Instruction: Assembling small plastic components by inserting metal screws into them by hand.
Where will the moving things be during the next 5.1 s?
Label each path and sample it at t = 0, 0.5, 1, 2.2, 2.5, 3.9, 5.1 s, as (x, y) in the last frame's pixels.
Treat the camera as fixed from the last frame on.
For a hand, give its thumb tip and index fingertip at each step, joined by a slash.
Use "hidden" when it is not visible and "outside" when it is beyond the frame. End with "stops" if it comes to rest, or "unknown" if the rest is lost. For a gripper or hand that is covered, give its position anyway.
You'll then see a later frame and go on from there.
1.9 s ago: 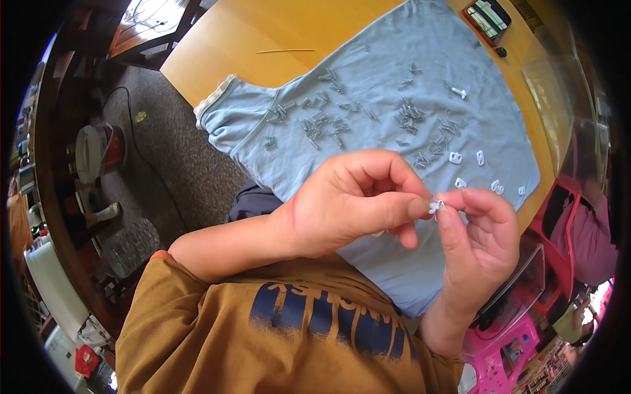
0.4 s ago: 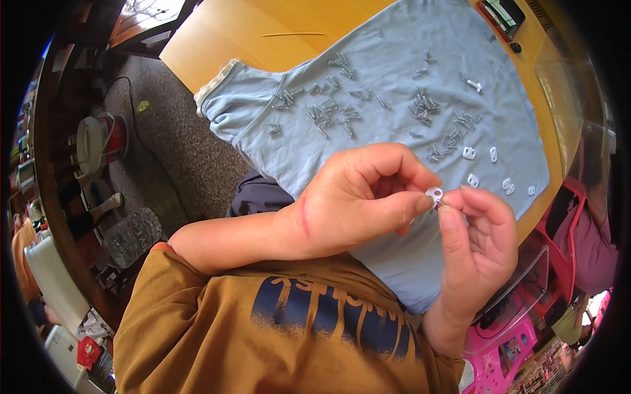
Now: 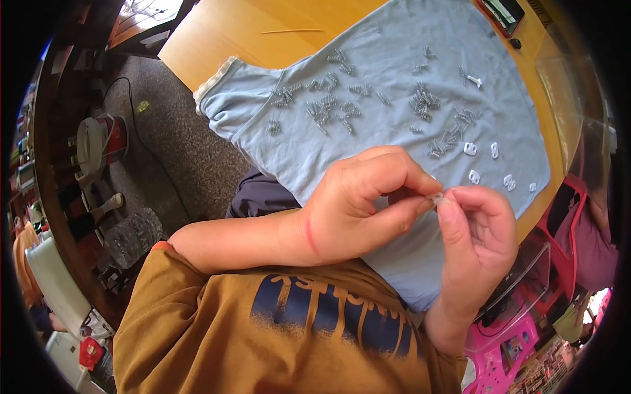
white plastic cord-lock insert: (436, 197) (427, 186) (417, 176) (430, 206) (436, 211) (441, 232) (443, 189)
small metal spring: (442, 198) (439, 194) (430, 186) (443, 210) (449, 217) hidden hidden
white oval cord-lock housing: hidden hidden (429, 190) (467, 215) (461, 217) (451, 229) (448, 187)
left hand: (417, 205)/(427, 191) (419, 196)/(422, 178) (408, 184)/(412, 168) (424, 213)/(431, 191) (428, 220)/(438, 197) (425, 241)/(454, 205) (430, 188)/(444, 170)
right hand: (443, 206)/(455, 187) (458, 198)/(470, 176) (436, 199)/(439, 173) (482, 221)/(475, 183) (477, 226)/(468, 193) (438, 244)/(459, 191) (438, 238)/(473, 199)

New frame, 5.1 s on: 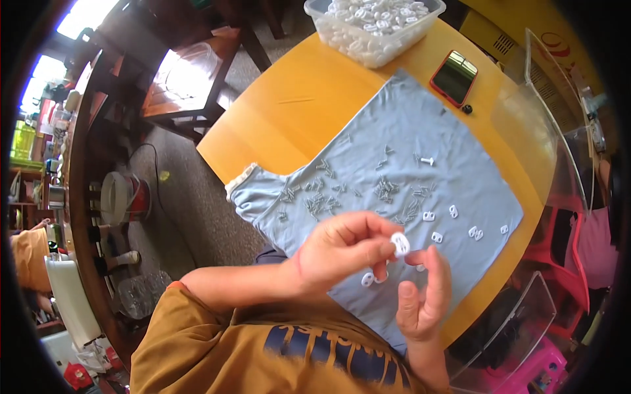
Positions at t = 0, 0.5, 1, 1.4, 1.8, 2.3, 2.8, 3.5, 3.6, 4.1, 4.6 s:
white plastic cord-lock insert: (428, 216) (428, 216) (428, 216) (413, 234) (392, 259) (376, 275) (378, 275) (380, 277) (380, 277) (376, 271) hidden
small metal spring: hidden hidden hidden hidden hidden hidden (411, 219) (401, 215) (400, 215) (406, 232) hidden
left hand: (386, 245)/(398, 232) (414, 64)/(415, 54) (411, 217)/(424, 208) (419, 222)/(430, 214) (377, 257)/(391, 251) (362, 272)/(373, 265) unknown
right hand: (401, 281)/(423, 248) (474, 263)/(478, 241) (474, 254)/(473, 234) (469, 252)/(468, 233) (453, 249)/(455, 232) (405, 247)/(409, 224) (411, 244)/(419, 221) (409, 222)/(409, 215) (409, 221)/(408, 218) (410, 238)/(413, 231) (382, 282)/(381, 273)

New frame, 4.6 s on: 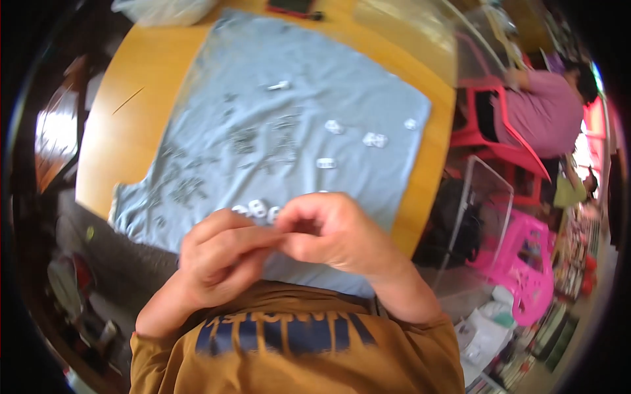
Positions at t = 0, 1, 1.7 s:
left hand: (259, 246)/(275, 231) (258, 258)/(258, 259) (270, 241)/(274, 211)
right hand: (281, 246)/(276, 236) (280, 263)/(271, 255) (305, 229)/(299, 224)

